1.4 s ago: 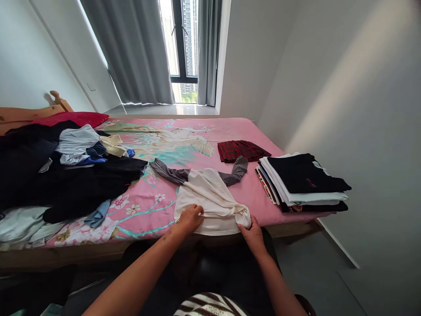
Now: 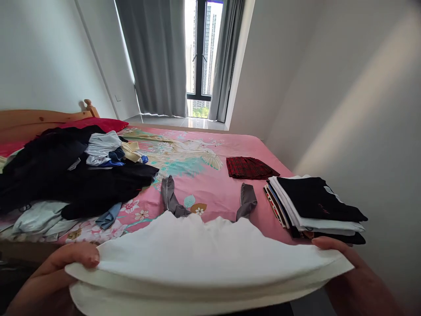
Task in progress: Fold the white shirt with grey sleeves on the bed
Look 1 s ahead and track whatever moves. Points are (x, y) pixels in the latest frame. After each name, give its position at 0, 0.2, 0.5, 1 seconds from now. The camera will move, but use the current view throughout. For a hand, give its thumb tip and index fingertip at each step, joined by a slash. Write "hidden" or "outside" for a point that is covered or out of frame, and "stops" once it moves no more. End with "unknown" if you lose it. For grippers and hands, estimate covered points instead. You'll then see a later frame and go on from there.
white shirt with grey sleeves: (209, 250) (207, 231) (203, 140) (205, 217)
left hand: (97, 245)/(103, 252) (147, 190)/(151, 182) (126, 141)/(122, 129) (165, 257)/(164, 261)
right hand: (310, 252)/(303, 239) (272, 199)/(264, 199) (280, 143)/(276, 133) (262, 240)/(256, 235)

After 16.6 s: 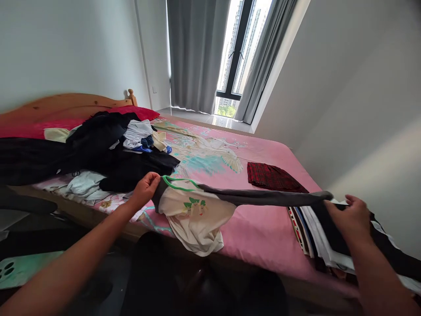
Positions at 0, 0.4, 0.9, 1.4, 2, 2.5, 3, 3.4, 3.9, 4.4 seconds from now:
white shirt with grey sleeves: (196, 215) (195, 227) (196, 224) (194, 224) (218, 215) (196, 201) (225, 195) (232, 205) stops
left hand: (160, 178)/(160, 181) (168, 205)/(167, 206) (175, 227)/(177, 229) (187, 250)/(192, 251) (182, 201)/(179, 204) (157, 153)/(151, 156) (293, 288)/(291, 238) (212, 258)/(209, 262) (210, 243)/(211, 244) (207, 241)/(217, 238)
right hand: (325, 198)/(337, 195) (213, 220)/(210, 220) (205, 207)/(210, 200) (210, 221)/(211, 202) (273, 172)/(271, 169) (252, 131)/(245, 134) (284, 179)/(285, 176) (285, 261)/(287, 260) (220, 245)/(218, 239) (218, 257)/(217, 258)

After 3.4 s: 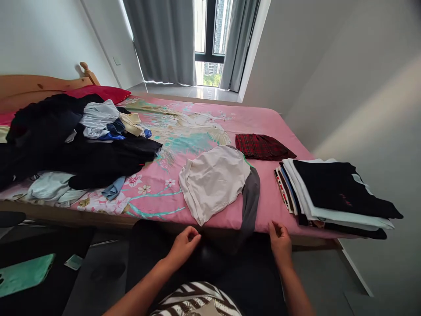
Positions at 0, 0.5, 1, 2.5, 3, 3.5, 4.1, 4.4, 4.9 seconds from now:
white shirt with grey sleeves: (217, 183) (216, 182) (216, 183) (217, 194) (209, 190) (191, 189) stops
left hand: (201, 235)/(199, 238) (198, 222)/(199, 223) (193, 222)/(203, 217) (169, 191)/(166, 190) unknown
right hand: (270, 223)/(272, 221) (208, 222)/(205, 217) (206, 233)/(205, 234) (258, 254)/(259, 252) (218, 251)/(213, 248) (155, 277)/(149, 270) (242, 222)/(242, 218) (233, 214)/(233, 208) (238, 208)/(236, 205)

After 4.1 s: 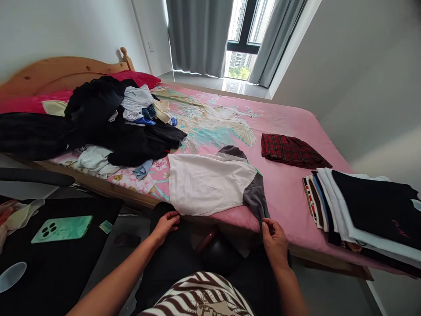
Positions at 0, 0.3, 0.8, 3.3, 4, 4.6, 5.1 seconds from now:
white shirt with grey sleeves: (212, 183) (211, 181) (213, 182) (252, 96) (227, 179) (220, 185) (215, 182)
left hand: (181, 215)/(179, 213) (185, 213)/(183, 213) (184, 217)/(184, 218) (196, 96)/(195, 98) (186, 192)/(183, 196) (185, 191)/(182, 199) (178, 189)/(178, 197)
right hand: (264, 223)/(264, 220) (254, 213)/(255, 208) (259, 209)/(257, 205) (348, 111)/(351, 98) (270, 229)/(264, 225) (207, 141)/(207, 143) (200, 133)/(202, 135)

